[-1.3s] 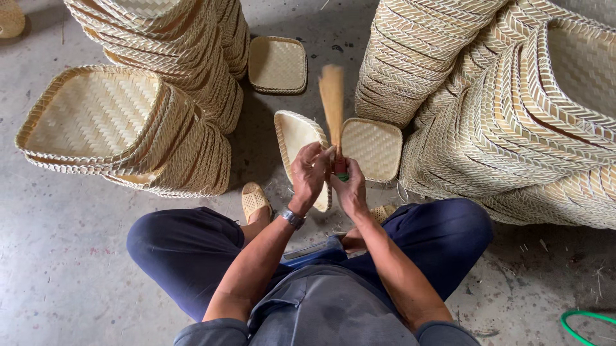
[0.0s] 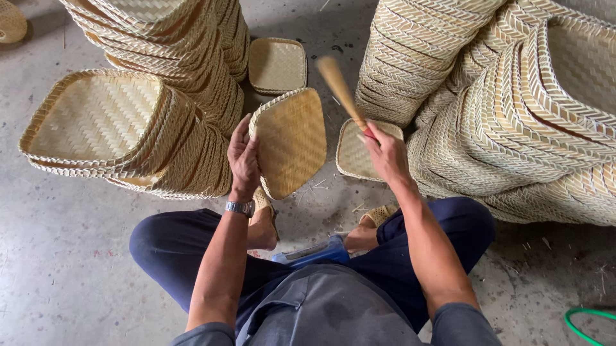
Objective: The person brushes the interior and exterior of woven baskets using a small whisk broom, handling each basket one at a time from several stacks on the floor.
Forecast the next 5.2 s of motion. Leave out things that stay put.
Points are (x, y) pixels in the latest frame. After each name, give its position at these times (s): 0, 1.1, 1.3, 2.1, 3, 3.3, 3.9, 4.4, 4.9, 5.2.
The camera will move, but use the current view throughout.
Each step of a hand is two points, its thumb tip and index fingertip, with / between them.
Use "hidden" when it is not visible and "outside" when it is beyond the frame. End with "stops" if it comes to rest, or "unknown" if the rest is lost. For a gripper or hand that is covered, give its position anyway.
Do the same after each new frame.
small whisk broom with red handle: (345, 98) (316, 103) (358, 96) (386, 109) (326, 144) (324, 147) (323, 148) (340, 144) (347, 172) (345, 185)
square woven basket: (290, 142) (261, 138) (272, 134) (337, 149) (358, 152) (362, 150) (361, 153) stops
left hand: (253, 136)/(249, 118) (249, 137)/(243, 131) (292, 172)/(301, 157) (294, 179)/(296, 180) (322, 163)/(323, 163) (327, 161)/(328, 160) (331, 168)/(330, 168) (313, 151)/(304, 144) (283, 106)/(280, 91) (280, 116)/(279, 104)
right hand: (363, 135)/(363, 124) (343, 165)/(332, 159) (343, 157)/(346, 157) (382, 158)/(387, 163) (357, 175)/(366, 169) (355, 176)/(364, 170) (356, 178)/(365, 173) (364, 178)/(372, 166) (377, 194)/(381, 181) (376, 210)/(380, 194)

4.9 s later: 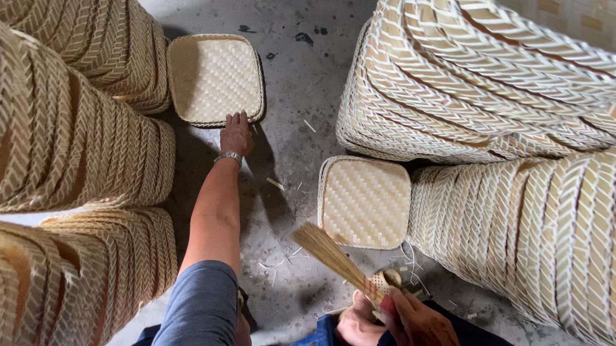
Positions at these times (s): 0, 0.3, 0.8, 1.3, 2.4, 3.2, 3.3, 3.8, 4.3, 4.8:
small whisk broom with red handle: (345, 266) (343, 269) (336, 273) (333, 273) (328, 276) (295, 341) (341, 288) (401, 253) (363, 273) (307, 294)
square woven basket: (215, 78) (218, 91) (262, 231) (253, 240) outside outside outside outside outside outside
short stack of square woven baskets: (218, 83) (220, 95) (265, 233) (283, 243) stops
left hand: (249, 134)/(243, 113) (247, 146)/(244, 128) (229, 231)/(219, 234) (217, 237)/(210, 238) outside/(171, 318) outside/(161, 320) (184, 340)/(184, 314) outside/(203, 340) (289, 326)/(276, 298) (235, 342)/(238, 313)
right hand: (389, 310)/(393, 286) (386, 316)/(391, 287) (383, 321)/(383, 286) (369, 315)/(380, 300) (373, 328)/(379, 306) outside/(345, 345) (383, 326)/(373, 308) (401, 325)/(409, 309) (330, 340)/(337, 330) outside/(356, 320)

